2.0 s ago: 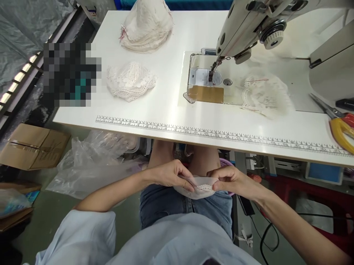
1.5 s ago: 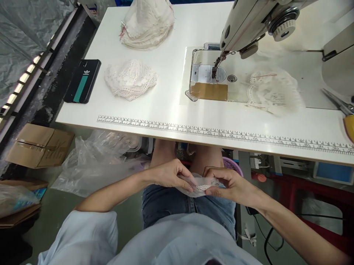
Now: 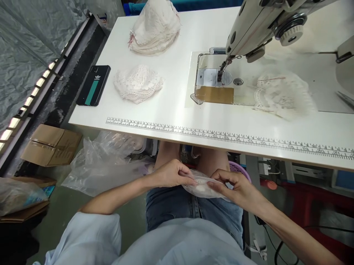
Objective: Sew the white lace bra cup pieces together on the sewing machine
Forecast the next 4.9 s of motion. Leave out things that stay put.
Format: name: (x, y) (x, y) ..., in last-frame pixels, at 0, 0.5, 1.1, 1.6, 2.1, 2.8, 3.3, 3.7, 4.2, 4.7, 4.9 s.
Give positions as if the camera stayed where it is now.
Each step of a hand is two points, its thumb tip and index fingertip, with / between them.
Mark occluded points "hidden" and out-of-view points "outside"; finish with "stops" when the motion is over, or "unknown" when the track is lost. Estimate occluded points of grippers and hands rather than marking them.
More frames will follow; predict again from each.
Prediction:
white lace bra cup piece: (201, 187) (195, 171) (199, 189) (198, 189) (197, 193) (198, 193) (196, 193) (198, 192) (196, 192) (194, 193) (197, 193)
left hand: (200, 183)/(197, 183) (190, 173)/(191, 161) (196, 186)/(194, 187) (195, 195)/(194, 188) (195, 195)/(196, 193) (191, 194)/(193, 190) (189, 196)/(193, 190) (193, 199)/(195, 193) (188, 196)/(189, 192) (187, 197)/(187, 193) (194, 201)/(197, 191)
right hand: (208, 183)/(211, 188) (197, 171)/(199, 168) (208, 186)/(206, 189) (203, 191)/(207, 193) (204, 194)/(204, 195) (209, 191)/(211, 195) (206, 194)/(206, 196) (210, 194)/(210, 196) (209, 196)/(208, 196) (204, 196)/(203, 198) (201, 195)/(204, 199)

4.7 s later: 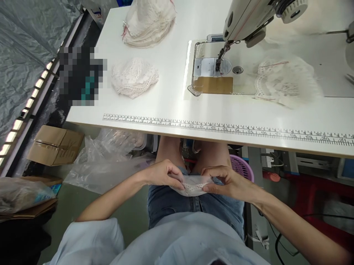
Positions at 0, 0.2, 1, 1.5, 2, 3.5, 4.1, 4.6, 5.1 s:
left hand: (186, 190)/(187, 186) (193, 193)/(196, 185) (196, 188)/(198, 183) (194, 186)/(195, 181) (191, 185)/(193, 180) (198, 190)/(197, 183) (199, 187)/(197, 185) (200, 186)/(196, 186) (194, 192)/(197, 187)
right hand: (202, 189)/(202, 190) (200, 188)/(203, 192) (210, 188)/(207, 188) (208, 186)/(207, 187) (211, 189)/(204, 177) (203, 187)/(206, 187) (203, 179)/(198, 174) (203, 180)/(204, 183) (210, 181)/(212, 183)

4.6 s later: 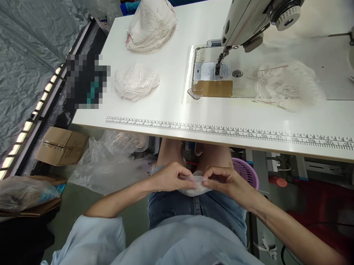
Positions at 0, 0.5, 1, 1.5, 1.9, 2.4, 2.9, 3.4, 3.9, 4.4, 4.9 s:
white lace bra cup piece: (197, 185) (199, 188) (198, 188) (198, 185) (196, 182) (194, 180) (191, 178) (183, 155) (237, 149) (258, 159) (230, 192)
left hand: (199, 189)/(196, 188) (193, 195)/(196, 189) (191, 193)/(195, 188) (194, 190)/(197, 186) (197, 192)/(196, 185) (196, 182)/(196, 179) (201, 175)/(193, 172) (193, 130)/(181, 140) (193, 76)/(195, 65) (237, 145)/(230, 143) (228, 172)/(225, 179)
right hand: (202, 182)/(204, 185) (210, 184)/(211, 186) (211, 185)/(211, 185) (210, 181)/(211, 182) (206, 177)/(207, 178) (204, 169)/(202, 170) (203, 176)/(203, 173) (228, 148)/(222, 150) (271, 113)/(257, 119) (278, 145)/(263, 151) (258, 181)/(241, 181)

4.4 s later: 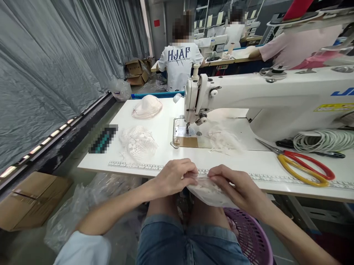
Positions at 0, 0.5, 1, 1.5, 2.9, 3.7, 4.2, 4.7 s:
white lace bra cup piece: (209, 191) (196, 219) (198, 221) (197, 218) (203, 226) (201, 185) (202, 153) (195, 152)
left hand: (198, 182)/(194, 180) (193, 201)/(191, 207) (189, 202)/(189, 212) (190, 201)/(190, 210) (193, 208)/(193, 218) (198, 165)/(197, 160) (196, 149)/(186, 147) (183, 142)/(184, 141)
right hand: (212, 179)/(210, 185) (213, 208)/(202, 208) (209, 198)/(210, 208) (200, 206)/(202, 213) (260, 223)/(262, 235) (212, 201)/(208, 160) (198, 129)/(199, 134) (193, 151)/(191, 149)

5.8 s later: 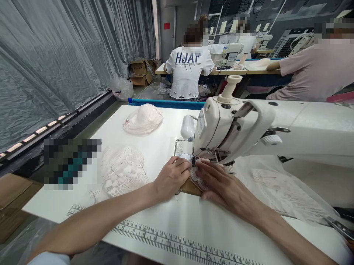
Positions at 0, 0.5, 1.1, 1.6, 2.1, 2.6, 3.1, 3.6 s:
white lace bra cup piece: (202, 174) (207, 173) (208, 173) (208, 171) (209, 166) (208, 169) (206, 166) (209, 162)
left hand: (189, 173)/(190, 174) (191, 174)/(190, 178) (188, 174)/(192, 178) (190, 175)/(195, 177) (190, 170)/(195, 169) (186, 170)/(194, 171) (186, 167)/(192, 168) (176, 165)/(188, 160)
right hand: (201, 192)/(195, 174) (206, 187)/(197, 188) (200, 190)/(195, 189) (198, 204)/(196, 186) (197, 194)/(197, 173) (197, 207)/(196, 184) (195, 200)/(195, 181) (204, 174)/(202, 175)

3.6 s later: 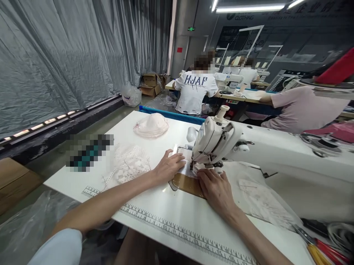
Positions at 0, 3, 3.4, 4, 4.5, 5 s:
white lace bra cup piece: (205, 169) (186, 219) (248, 218) stops
white lace bra cup piece: (128, 164) (129, 252) outside outside outside outside
left hand: (177, 166)/(187, 164) (113, 248)/(122, 250) outside outside outside outside
right hand: (200, 176)/(198, 178) (175, 198)/(177, 185) outside outside outside outside

